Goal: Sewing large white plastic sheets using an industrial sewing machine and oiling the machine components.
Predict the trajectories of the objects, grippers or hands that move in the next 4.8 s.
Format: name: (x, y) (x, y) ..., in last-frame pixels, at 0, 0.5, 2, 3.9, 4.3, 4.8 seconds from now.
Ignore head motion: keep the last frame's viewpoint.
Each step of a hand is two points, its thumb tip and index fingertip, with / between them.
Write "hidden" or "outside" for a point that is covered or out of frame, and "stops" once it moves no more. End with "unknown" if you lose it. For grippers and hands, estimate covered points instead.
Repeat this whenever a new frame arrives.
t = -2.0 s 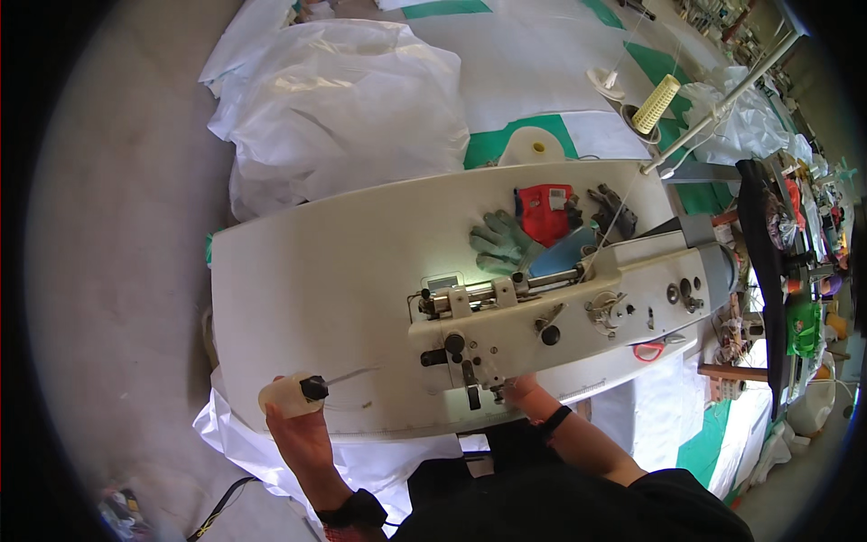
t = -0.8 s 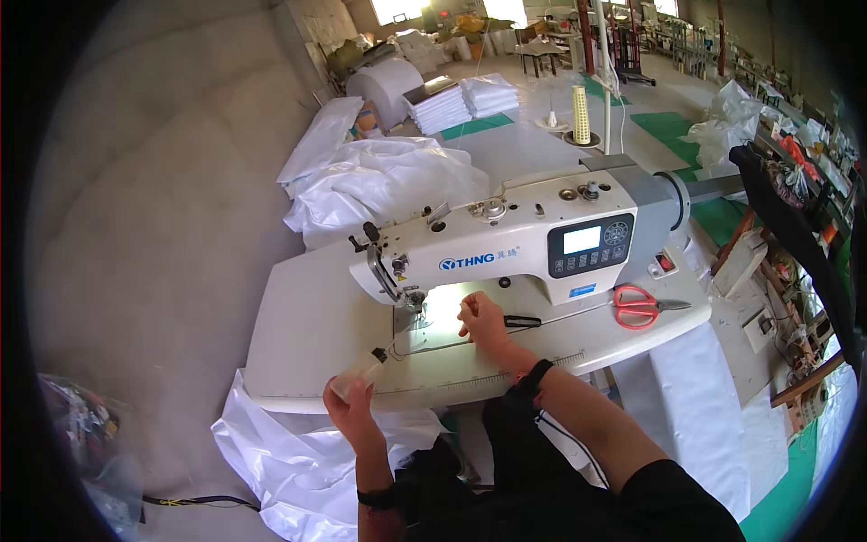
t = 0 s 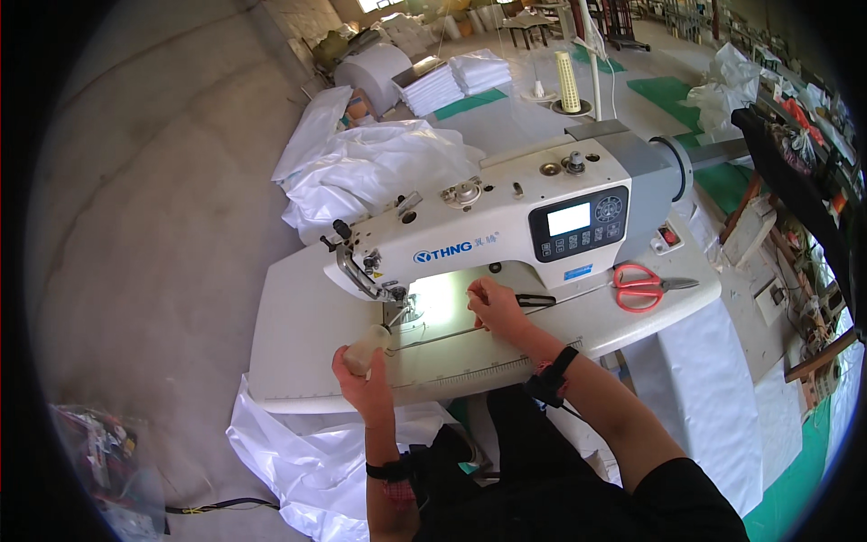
translucent oil bottle with long nozzle: (366, 350) (364, 333) (363, 339) (329, 357) (328, 355) (321, 351)
left hand: (378, 351)/(348, 346) (371, 339)/(343, 323) (372, 343)/(342, 331) (338, 368)/(303, 355) (336, 367)/(302, 352) (331, 363)/(291, 346)
right hand: (471, 299)/(472, 297) (470, 299)/(471, 296) (471, 298)/(471, 296) (421, 304)/(417, 297) (413, 302)/(407, 294) (414, 303)/(406, 298)

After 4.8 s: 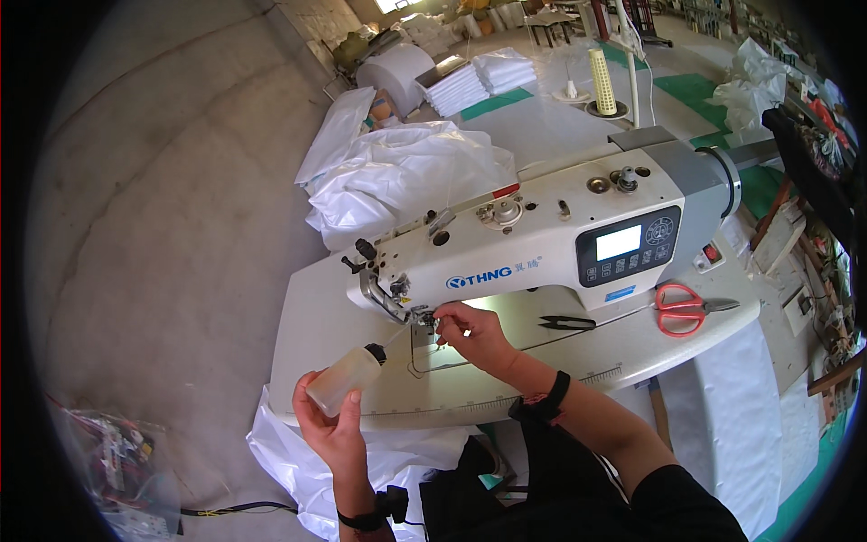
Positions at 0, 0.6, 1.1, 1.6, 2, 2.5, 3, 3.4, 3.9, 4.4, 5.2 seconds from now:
translucent oil bottle with long nozzle: (344, 379) (339, 359) (338, 358) (356, 404) (395, 399) (401, 401) (398, 403) (398, 406) (430, 403) (475, 368) (569, 346)
left hand: (355, 393)/(313, 374) (349, 370)/(308, 345) (348, 366)/(311, 343) (354, 416)/(338, 405) (375, 413)/(383, 398) (382, 413)/(388, 399) (380, 415)/(384, 403) (379, 415)/(384, 403) (420, 417)/(427, 405) (467, 388)/(474, 373) (555, 361)/(569, 350)
right hand: (444, 324)/(436, 319) (444, 325)/(437, 320) (444, 325)/(436, 318) (462, 328)/(460, 312) (480, 334)/(471, 338) (471, 338)/(462, 344) (470, 337)/(461, 342) (466, 342)/(461, 342) (476, 327)/(503, 349) (563, 323)/(564, 311) (687, 284)/(664, 291)

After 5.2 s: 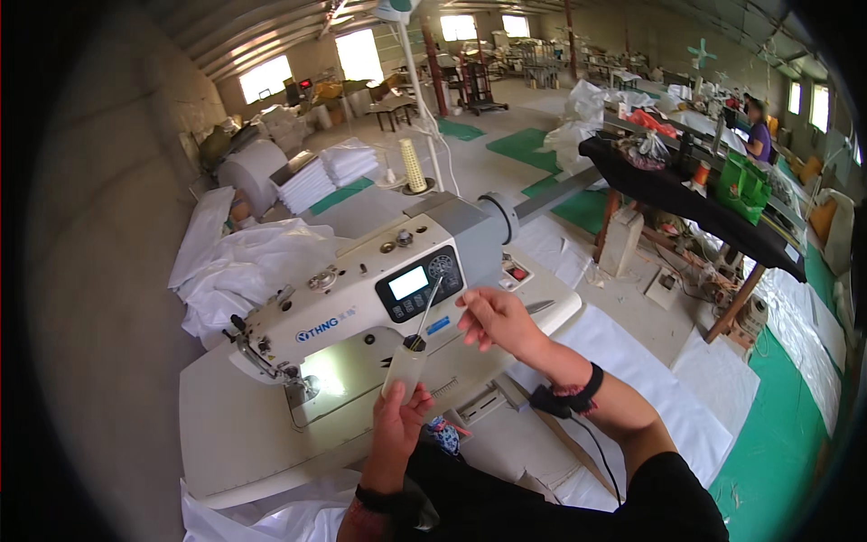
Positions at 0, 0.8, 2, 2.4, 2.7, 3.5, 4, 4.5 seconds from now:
translucent oil bottle with long nozzle: (404, 371) (407, 369) (474, 159) (460, 174) (454, 185) (401, 197) stops
large white plastic sheet: (278, 522) (278, 522) (278, 522) (278, 522) (278, 522) (278, 522) outside outside
left hand: (394, 384)/(405, 375) (401, 384)/(406, 375) (373, 460)/(355, 446) (371, 455)/(356, 443) (370, 457)/(360, 445) (238, 507)/(225, 505) outside outside
right hand: (467, 294)/(458, 307) (451, 333)/(444, 335) (455, 142)/(459, 133) (446, 155)/(451, 143) (445, 160)/(456, 157) (402, 507)/(399, 508) (363, 516)/(333, 490) (326, 523)/(306, 520)

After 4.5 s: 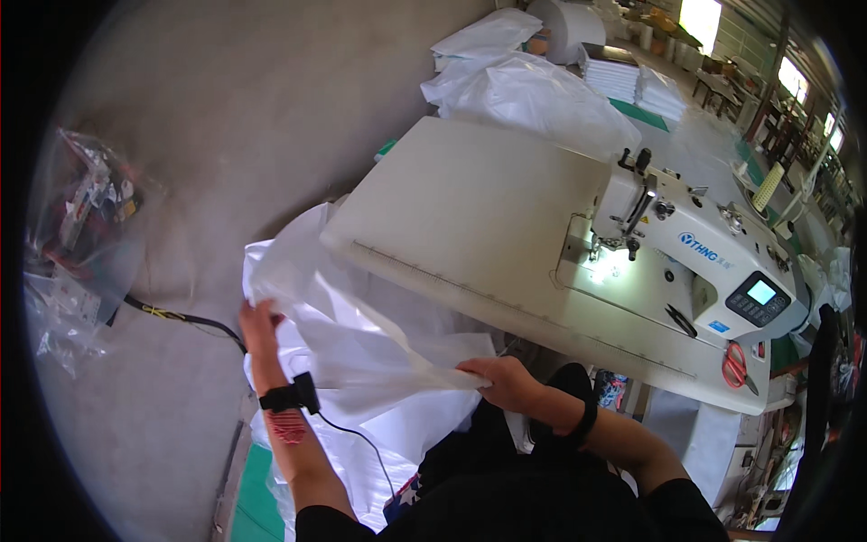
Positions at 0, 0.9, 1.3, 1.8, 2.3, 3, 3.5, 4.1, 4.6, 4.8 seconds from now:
black thread snips: (681, 321) (681, 321) (681, 321) (681, 321) (681, 321) (681, 321) (681, 321) (673, 311) (581, 334) (575, 310)
large white plastic sheet: (363, 350) (408, 277) (428, 258) hidden hidden hidden (423, 341) (419, 410) (407, 410) (400, 410)
left hand: (267, 301)/(263, 291) (483, 255)/(484, 231) (473, 267)/(485, 255) (518, 316)/(518, 306) (533, 325)/(527, 317) (533, 360)/(533, 349) (516, 355)/(519, 347) (495, 412)/(498, 411) (472, 425)/(485, 413) (468, 424)/(483, 414)
right hand: (473, 385)/(457, 367) (605, 355)/(593, 349) (531, 300)/(531, 296) (541, 341)/(544, 334) (586, 364)/(581, 360) (588, 369)/(583, 366) (624, 350)/(632, 330) (667, 324)/(671, 321) (573, 351)/(583, 338) (576, 329)/(582, 315)

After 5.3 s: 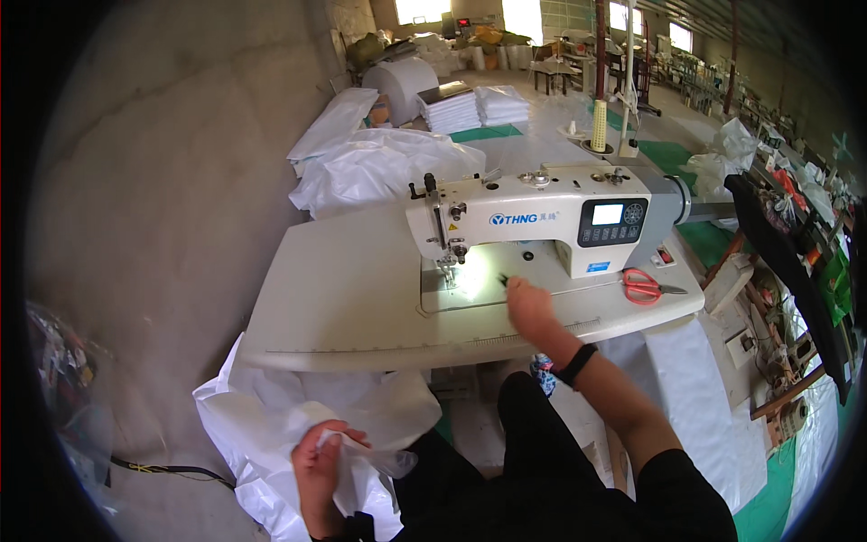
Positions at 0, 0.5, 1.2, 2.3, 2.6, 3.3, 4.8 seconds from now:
black thread snips: (504, 280) (541, 284) stops
large white plastic sheet: (305, 427) (308, 450) (327, 411) (368, 405) (365, 401) (364, 407) (341, 390)
left hand: (337, 438)/(346, 426) (280, 357)/(298, 342) (364, 249)/(351, 250) (348, 353)/(337, 332) (310, 352)/(305, 345) (337, 331)/(333, 321) (442, 290)/(442, 294)
right hand: (515, 298)/(516, 290) (398, 414)/(380, 383) (394, 489)/(395, 496) (449, 316)/(458, 309) (458, 308)/(463, 302) (484, 310)/(481, 311) (450, 301)/(444, 303)

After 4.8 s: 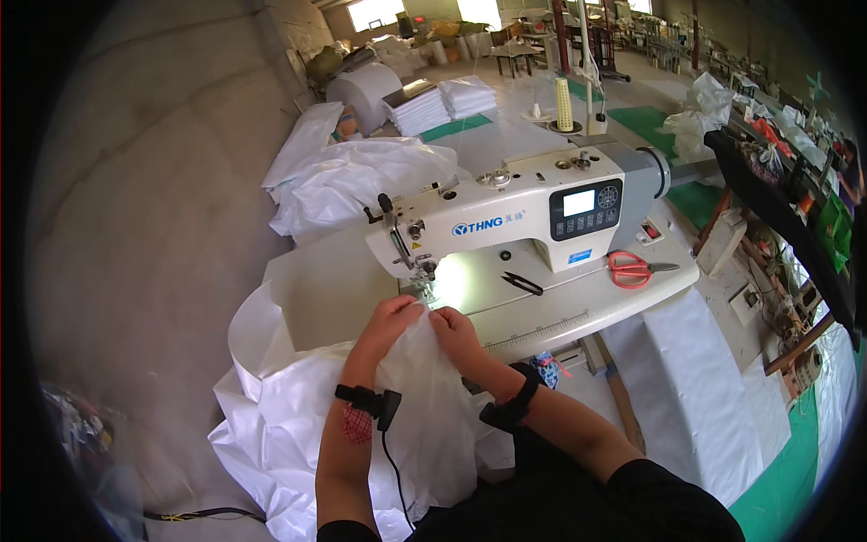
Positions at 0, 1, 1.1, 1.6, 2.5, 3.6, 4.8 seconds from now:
large white plastic sheet: (339, 420) (338, 411) (335, 411) (348, 403) (337, 403) (352, 410) (342, 418)
left hand: (421, 307)/(422, 310) (426, 314)/(421, 305) (433, 326)/(432, 311) (439, 317)/(442, 304) (429, 314)/(429, 301) (445, 420)/(429, 408) (451, 416)/(447, 406)
right hand: (431, 316)/(426, 319) (440, 337)/(442, 322) (439, 338)/(440, 319) (443, 329)/(446, 327) (433, 331)/(434, 326) (461, 402)/(456, 396) (462, 440)/(464, 441)

